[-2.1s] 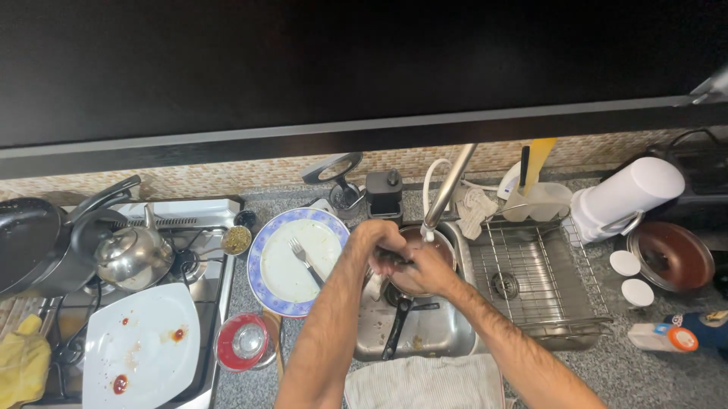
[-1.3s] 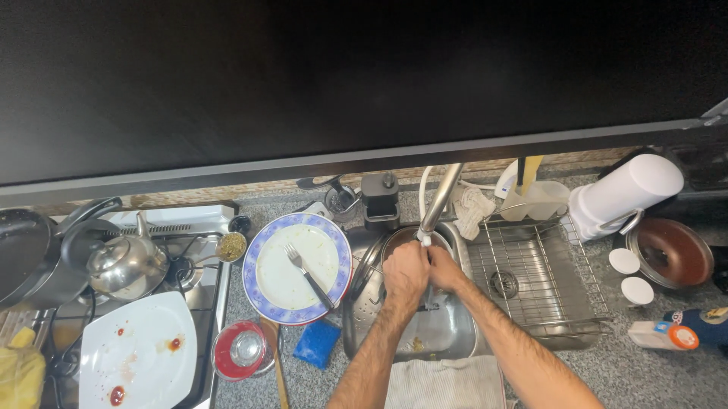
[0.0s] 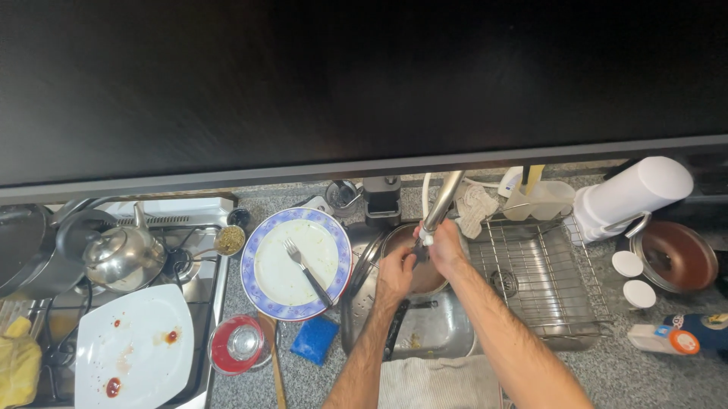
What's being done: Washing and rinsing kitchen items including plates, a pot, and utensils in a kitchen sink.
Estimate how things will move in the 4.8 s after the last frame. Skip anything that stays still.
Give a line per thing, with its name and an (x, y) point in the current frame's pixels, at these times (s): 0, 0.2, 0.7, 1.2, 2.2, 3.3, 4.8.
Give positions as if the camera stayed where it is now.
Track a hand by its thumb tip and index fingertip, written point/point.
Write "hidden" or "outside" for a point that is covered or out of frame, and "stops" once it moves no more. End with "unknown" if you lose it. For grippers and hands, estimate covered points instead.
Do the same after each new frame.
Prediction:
large black-handled chef's knife: (422, 249) (439, 225) (438, 226) (437, 226) (444, 227) (536, 171) (509, 168)
small black-handled knife: (416, 304) (416, 304) (416, 304) (416, 304) (416, 304) (416, 304) (424, 320)
blue sponge: (314, 339) (314, 339) (314, 339) (314, 339) (314, 339) (314, 339) (383, 359)
left hand: (410, 256)/(409, 250) (418, 255)/(417, 246) (416, 253)/(417, 240) (417, 253)/(409, 223) (405, 261)/(402, 237) (374, 328)/(372, 316) (361, 337)/(372, 335)
right hand: (424, 217)/(421, 222) (427, 221)/(424, 223) (424, 233)/(430, 227) (427, 235)/(427, 228) (432, 229)/(430, 227) (528, 154)/(545, 150) (447, 335)/(445, 329)

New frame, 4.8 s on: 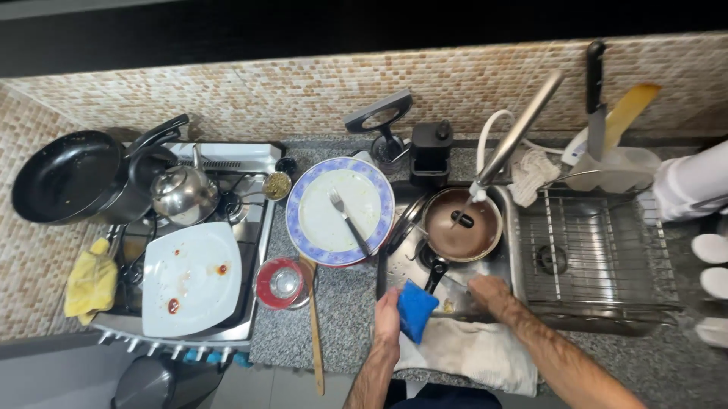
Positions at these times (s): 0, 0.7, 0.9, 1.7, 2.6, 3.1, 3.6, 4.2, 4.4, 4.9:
small black-handled knife: (457, 283) (466, 247) (472, 261) (489, 245) (450, 211) (453, 215) (508, 210) (604, 136) stops
blue sponge: (415, 310) (479, 304) (500, 303) (473, 266) (496, 284) (487, 287) (490, 294) (500, 308) (486, 300) (467, 296)
left hand: (396, 287)/(406, 287) (472, 273)/(480, 276) (471, 274)/(472, 270) (465, 285)/(463, 282) (453, 225)/(458, 219) (454, 228)/(460, 221) (506, 216)/(511, 205) (550, 229)/(556, 211) (457, 269)/(455, 269) (361, 243)/(349, 248)
right hand: (480, 298)/(478, 292) (497, 295)/(494, 290) (489, 303)/(502, 285) (474, 259)/(469, 252) (507, 274)/(498, 273) (503, 279)/(490, 278) (501, 283)/(488, 283) (504, 293)/(487, 294) (497, 280)/(472, 282) (483, 274)/(458, 275)

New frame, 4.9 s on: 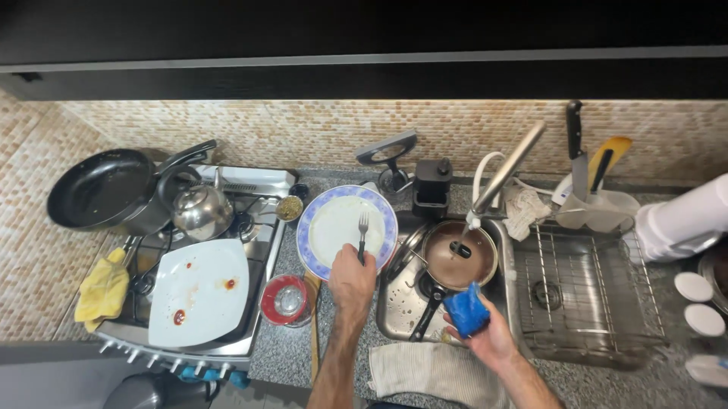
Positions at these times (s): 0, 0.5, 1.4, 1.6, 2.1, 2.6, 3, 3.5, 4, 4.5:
black-handled fork: (362, 239) (461, 308) (455, 245) (459, 234) (471, 245) (553, 212) (637, 177) stops
blue sponge: (466, 311) (471, 284) (487, 302) (491, 309) (487, 311) (489, 317) (487, 334) (445, 314) (448, 313) (537, 315)
round white plate with blue rim: (347, 232) (347, 232) (347, 232) (347, 232) (347, 232) (347, 232) (347, 232) (343, 234) (333, 244) (467, 280)
left hand: (369, 253)/(357, 258) (466, 312)/(465, 320) (456, 254)/(465, 253) (460, 248)/(470, 242) (471, 249)/(484, 243) (595, 173)/(605, 160) (581, 233)/(580, 221) (325, 268)/(317, 283) (302, 279)/(300, 283) (420, 291)/(419, 290)
right hand: (483, 291)/(460, 292) (472, 272)/(457, 274) (480, 300)/(485, 302) (485, 307)/(487, 316) (483, 306)/(480, 317) (485, 315)/(484, 323) (481, 319)/(479, 328) (445, 299)/(435, 312) (449, 299)/(439, 312) (547, 299)/(524, 303)

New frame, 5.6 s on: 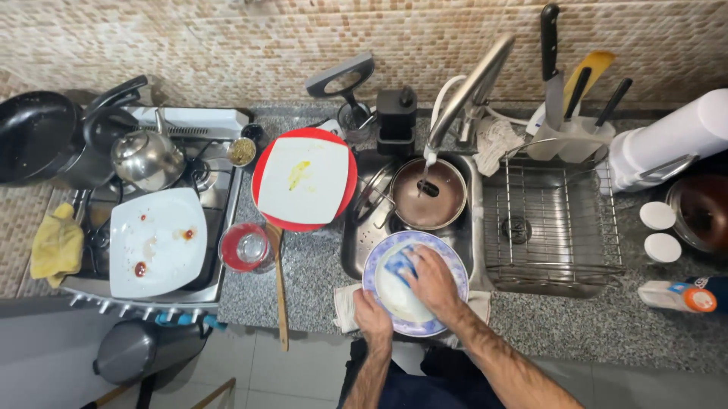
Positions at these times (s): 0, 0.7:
blue sponge: (402, 264) (428, 276)
right hand: (404, 274)/(415, 251) (426, 290)/(416, 279)

